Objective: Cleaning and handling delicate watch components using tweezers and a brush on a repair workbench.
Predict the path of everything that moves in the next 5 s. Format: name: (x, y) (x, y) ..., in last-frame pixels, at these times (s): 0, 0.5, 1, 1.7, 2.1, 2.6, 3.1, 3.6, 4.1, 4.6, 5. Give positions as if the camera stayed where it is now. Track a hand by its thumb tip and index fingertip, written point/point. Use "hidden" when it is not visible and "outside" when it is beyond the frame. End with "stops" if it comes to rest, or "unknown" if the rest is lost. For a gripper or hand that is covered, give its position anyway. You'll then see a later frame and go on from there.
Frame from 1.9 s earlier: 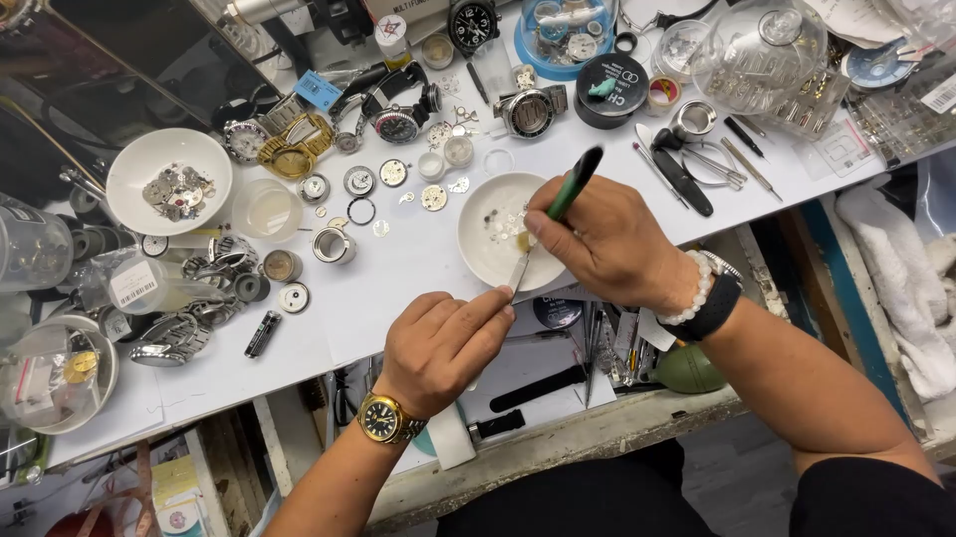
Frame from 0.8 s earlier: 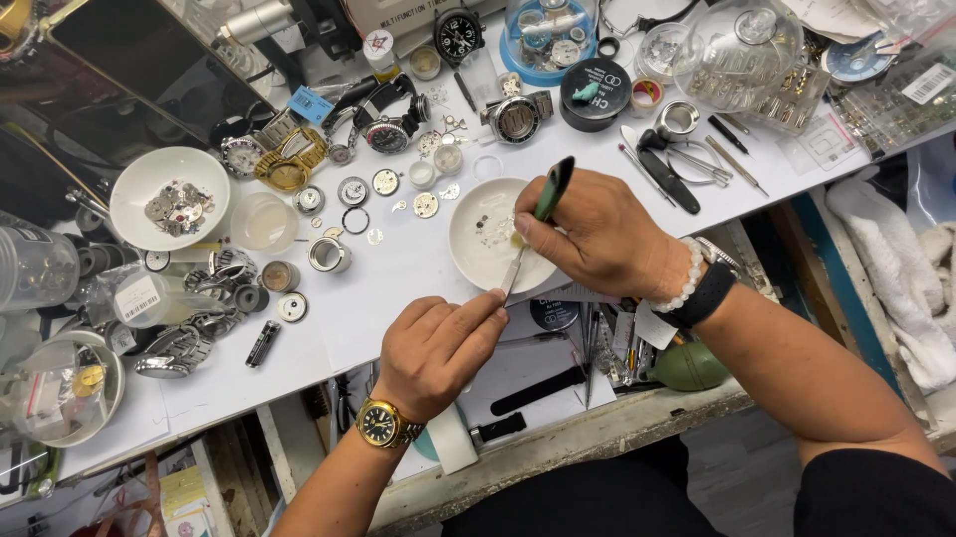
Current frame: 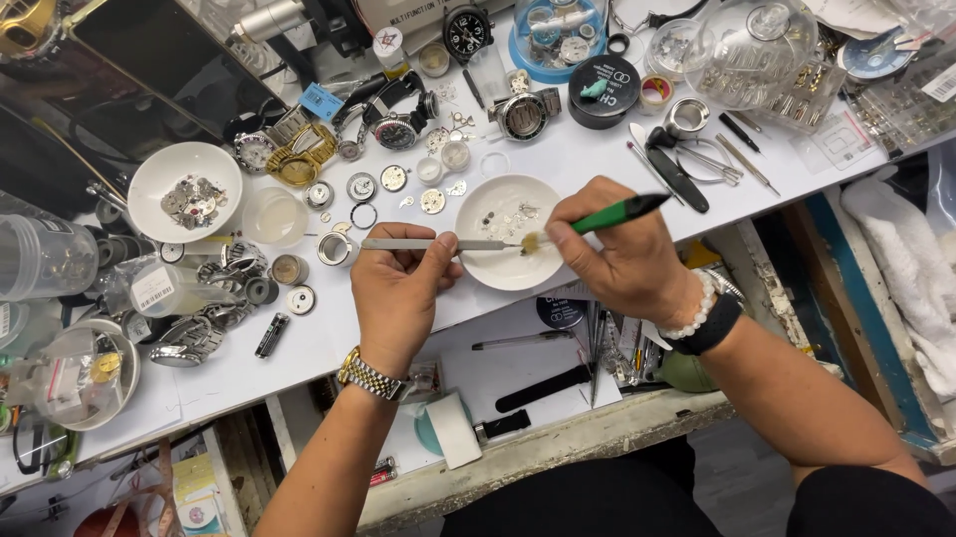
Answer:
green-handled brush: (599, 221) (588, 231) (627, 176) (556, 187) (579, 180) (648, 165) (640, 173) stops
metal tweezers: (442, 245) (439, 245) (477, 285) (512, 292) (509, 289) (466, 304) (376, 277) (361, 287) (333, 245) (338, 239) (322, 245)
small silver watch movement plate: (526, 246) (522, 245) (529, 241) (527, 244) (527, 241) (488, 249) (392, 226) (399, 217) stops
left hand: (449, 235)/(436, 239) (449, 233)/(433, 237) (480, 292)/(483, 289) (507, 322)/(511, 314) (507, 323)/(510, 313) (461, 340)/(469, 330) (373, 292)/(383, 290) (377, 285)/(359, 277) (351, 243)/(336, 234) (353, 236)/(339, 231) (338, 239)/(322, 235)
right hand: (554, 226)/(549, 229) (544, 233)/(537, 241) (580, 181)/(574, 194) (524, 199)/(525, 214) (534, 194)/(537, 200) (603, 170)/(584, 190) (595, 177)/(583, 190) stops

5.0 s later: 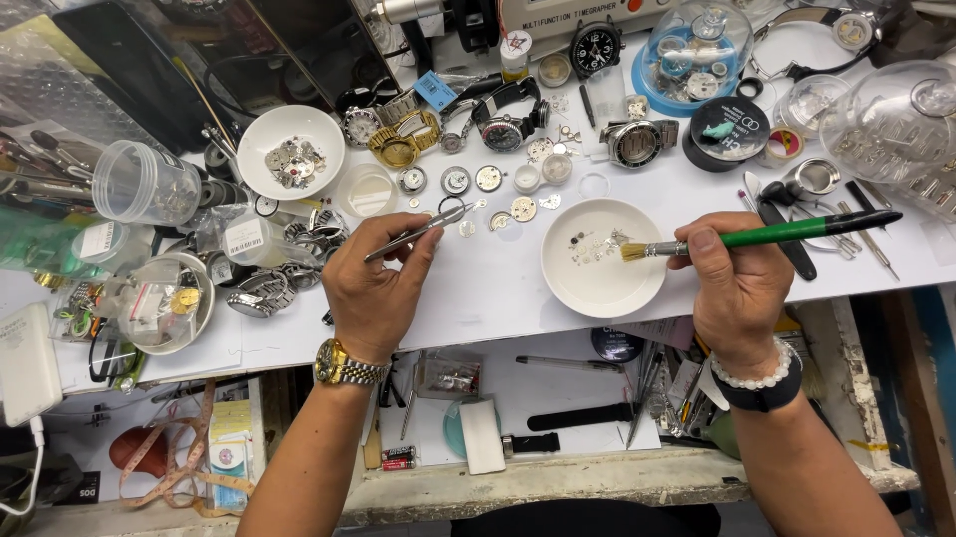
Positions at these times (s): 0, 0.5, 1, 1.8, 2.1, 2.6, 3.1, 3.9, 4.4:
green-handled brush: (760, 234) (759, 236) (757, 237) (753, 247) (752, 249) (749, 250) (683, 269) (708, 250) (724, 246)
metal tweezers: (420, 233) (444, 248) (459, 235) (529, 282) (535, 272) (538, 266) (555, 298) (559, 329) (555, 319)
small silver watch movement plate: (500, 221) (500, 221) (507, 200) stops
left hand: (436, 230)/(422, 223) (460, 246)/(447, 236) (475, 229)/(459, 227) (541, 285)/(528, 271) (549, 274)/(534, 261) (556, 264)/(541, 258) (572, 297)/(565, 291) (569, 333)/(578, 321) (572, 321)/(570, 307)
right hand: (704, 229)/(687, 236) (703, 229)/(687, 236) (700, 232)/(686, 236) (704, 228)/(689, 223) (700, 231)/(686, 226) (702, 233)/(685, 228) (640, 263)/(638, 269) (667, 248)/(655, 255) (677, 244)/(665, 254)

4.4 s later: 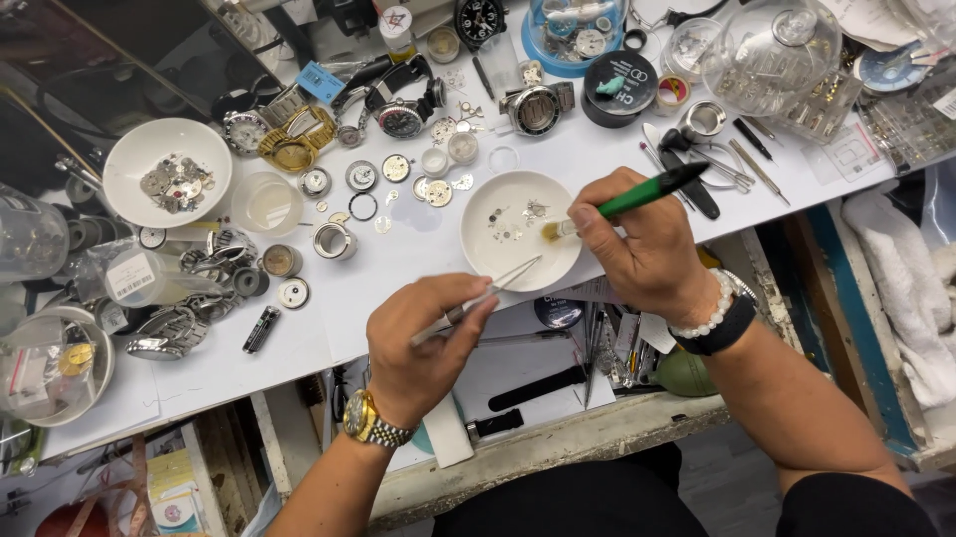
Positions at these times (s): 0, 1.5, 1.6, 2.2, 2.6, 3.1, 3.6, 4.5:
green-handled brush: (626, 198) (661, 171) (661, 172) (657, 186) (659, 192) (655, 194) (638, 202) (647, 208)
metal tweezers: (476, 300) (326, 227) (324, 227) (440, 281) (443, 269) (448, 256) (461, 269) (473, 272)
left hand: (494, 298)/(489, 285) (343, 220)/(324, 219) (340, 219)/(316, 211) (461, 282)/(442, 268) (459, 269)/(442, 256) (461, 251)/(450, 246) (476, 266)/(463, 254) (487, 275)/(472, 259)
right hand: (582, 204)/(574, 216) (612, 177)/(599, 191) (612, 177)/(598, 191) (613, 176)/(599, 177) (610, 184)/(597, 181) (606, 186)/(593, 182) (591, 190)/(578, 182) (600, 194)/(585, 197)

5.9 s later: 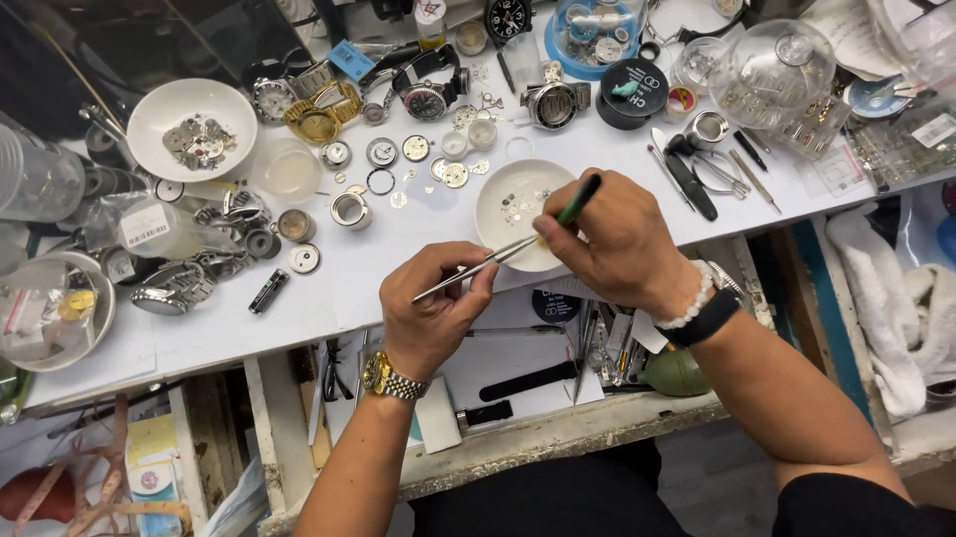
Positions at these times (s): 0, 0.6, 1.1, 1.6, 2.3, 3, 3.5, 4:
green-handled brush: (571, 207) (580, 203) (684, 152) (671, 160) stops
metal tweezers: (476, 268) (473, 270) (434, 256) (366, 239) (459, 258) (482, 270) (486, 270) (491, 269)
left hand: (492, 262)/(481, 260) (489, 262)/(480, 262) (448, 259)/(429, 243) (375, 231)/(361, 229) (474, 257)/(457, 249) (489, 277)/(490, 265) (493, 276)/(497, 265) (494, 279)/(501, 270)
right hand: (539, 217)/(543, 219) (543, 212)/(546, 215) (649, 151)/(626, 164) (628, 162)/(610, 173) (635, 157)/(610, 169) (629, 160)/(609, 168) stops

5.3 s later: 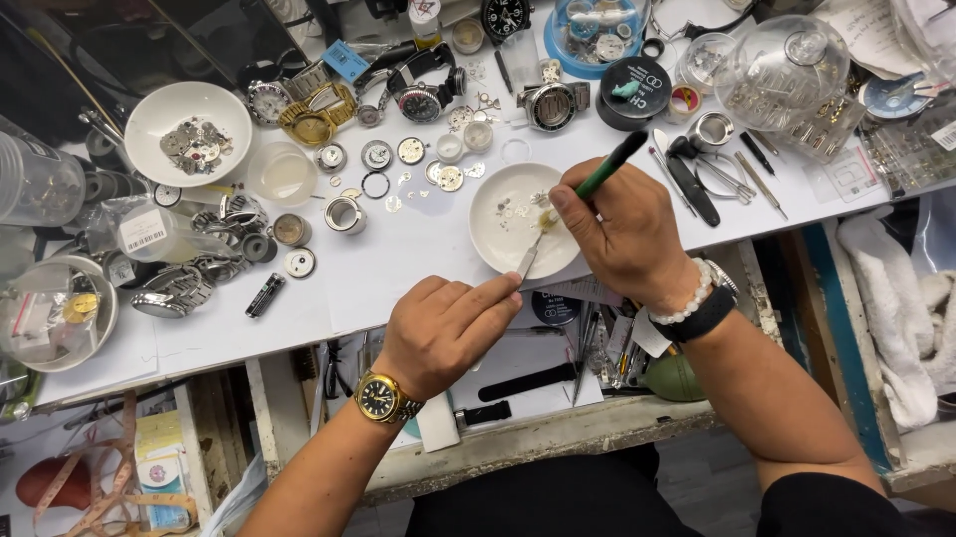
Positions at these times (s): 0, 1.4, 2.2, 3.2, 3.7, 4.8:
green-handled brush: (595, 179) (613, 204) (661, 185) (643, 166) (662, 167) (649, 180)
metal tweezers: (517, 280) (463, 253) (460, 255) (485, 263) (467, 258) (469, 261)
left hand: (517, 304)/(512, 301) (481, 247)/(469, 244) (488, 249)/(465, 247) (506, 260)/(496, 250) (483, 259)/(467, 249) (483, 259)/(469, 253)
right hand: (557, 183)/(558, 195) (573, 203)/(570, 217) (616, 184)/(600, 199) (604, 173)/(588, 196) (624, 166)/(598, 185) (614, 177)/(592, 194)

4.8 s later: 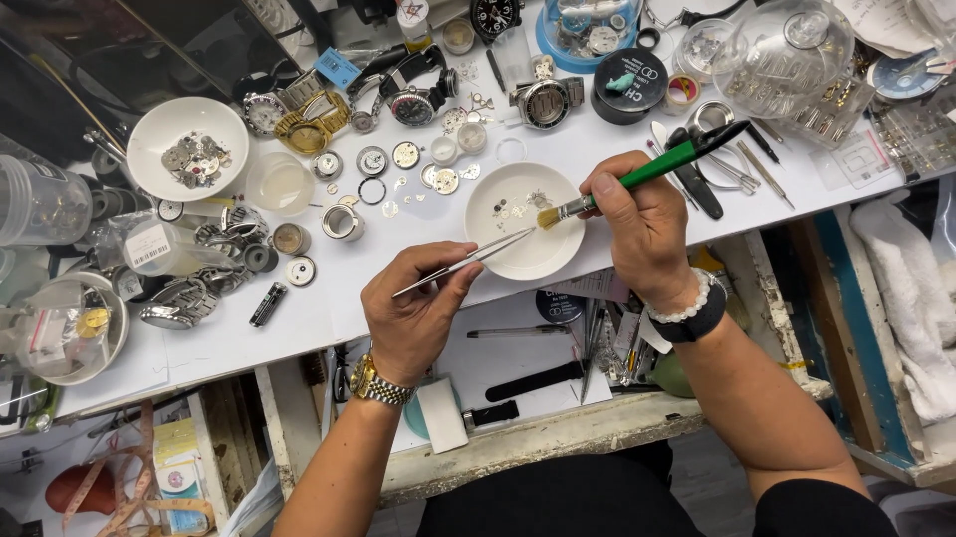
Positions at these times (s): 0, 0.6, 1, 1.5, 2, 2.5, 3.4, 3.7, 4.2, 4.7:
green-handled brush: (644, 173) (565, 197) (569, 205) (648, 171) (646, 178) (644, 190) (662, 184) stops
metal tweezers: (463, 263) (459, 265) (458, 265) (453, 261) (343, 235) (419, 261) (487, 242) (498, 259) (508, 266) (509, 266)
left hand: (477, 261)/(462, 255) (476, 259)/(464, 257) (479, 259)/(465, 254) (471, 259)/(456, 254) (356, 232)/(339, 225) (442, 260)/(418, 253) (499, 242)/(488, 229) (508, 261)/(504, 251) (513, 277)/(513, 263) (513, 272)/(515, 263)
right hand: (607, 171)/(586, 190) (531, 203)/(536, 204) (529, 209)/(534, 206) (598, 168)/(589, 184) (599, 178)/(593, 184) (603, 181)/(588, 182) (627, 169)/(608, 173) stops

